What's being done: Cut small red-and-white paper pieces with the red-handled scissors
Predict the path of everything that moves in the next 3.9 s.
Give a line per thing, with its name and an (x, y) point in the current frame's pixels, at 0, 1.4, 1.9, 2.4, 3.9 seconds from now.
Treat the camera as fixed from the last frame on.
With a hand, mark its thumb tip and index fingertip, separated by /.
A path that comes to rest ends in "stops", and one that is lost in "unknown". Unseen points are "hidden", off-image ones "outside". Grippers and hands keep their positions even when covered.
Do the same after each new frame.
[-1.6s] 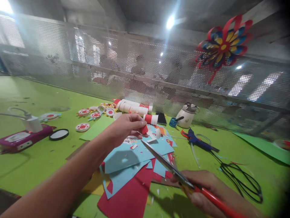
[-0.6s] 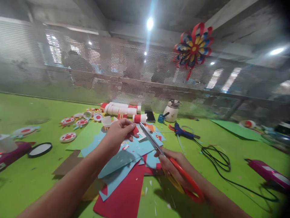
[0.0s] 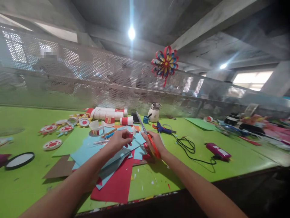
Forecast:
small red-and-white paper piece: (130, 137) hidden hidden hidden (90, 124)
left hand: (134, 140)/(130, 138) (135, 137)/(131, 141) (134, 143)/(132, 145) (132, 136)/(130, 137) (90, 115)/(92, 115)

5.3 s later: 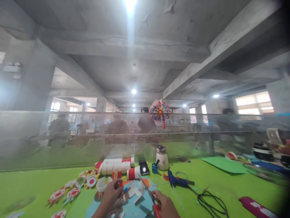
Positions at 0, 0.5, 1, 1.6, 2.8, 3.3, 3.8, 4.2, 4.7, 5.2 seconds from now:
red-handled scissors: (153, 202) (158, 199) (162, 190) (162, 175) hidden outside stops
small red-and-white paper piece: (121, 184) (120, 183) (129, 185) (128, 186) (126, 180) (127, 182) (125, 183) stops
left hand: (126, 189)/(124, 186) (124, 183)/(120, 184) (131, 183)/(129, 184) (130, 181)/(129, 183) (128, 177)/(127, 178) (129, 178)/(129, 180) (128, 177)/(127, 180) (129, 178)/(129, 181) stops
right hand: (152, 200)/(150, 195) (153, 198)/(152, 192) (155, 187)/(154, 182) (155, 175)/(154, 174) unknown

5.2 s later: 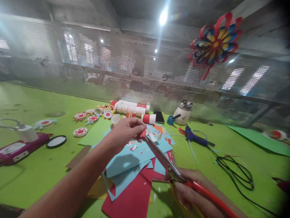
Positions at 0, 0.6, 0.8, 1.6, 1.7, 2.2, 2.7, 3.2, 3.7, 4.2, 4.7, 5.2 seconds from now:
left hand: (149, 127)/(146, 130) (149, 124)/(145, 127) (149, 123)/(145, 126) (149, 124)/(145, 126) (149, 124)/(145, 127) (149, 125)/(145, 128) (150, 127)/(146, 130) (151, 128)/(147, 130) (151, 129)/(147, 132) (150, 129)/(147, 132) (148, 127)/(144, 130) (146, 122)/(141, 124)
right hand: (179, 186)/(169, 176) (169, 183)/(164, 178) (168, 181)/(168, 181) (167, 180)/(165, 174) (167, 180)/(166, 179) (170, 187)/(165, 184) (169, 186)/(167, 186) (169, 186)/(172, 192) (170, 185)/(169, 190) (171, 186)/(168, 188) (170, 185)/(169, 186) (172, 180)/(168, 181)

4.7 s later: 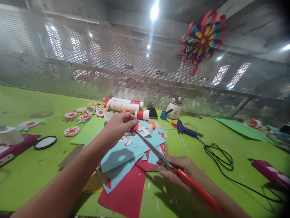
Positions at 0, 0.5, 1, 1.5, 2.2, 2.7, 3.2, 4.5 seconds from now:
left hand: (140, 121)/(137, 124) (138, 117)/(134, 119) (139, 118)/(133, 119) (139, 118)/(133, 119) (140, 119)/(134, 118) (139, 119)/(134, 118) (140, 119)/(136, 113) (138, 119)/(133, 120)
right hand: (162, 172)/(161, 174) (163, 168)/(161, 170) (163, 168)/(157, 168) (162, 168)/(157, 170) (159, 165)/(156, 167) (159, 165)/(155, 164) unknown

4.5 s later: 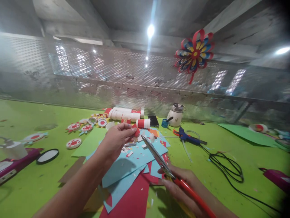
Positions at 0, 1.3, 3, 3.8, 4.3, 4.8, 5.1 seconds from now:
right hand: (164, 182)/(160, 184) (166, 184)/(164, 190) unknown

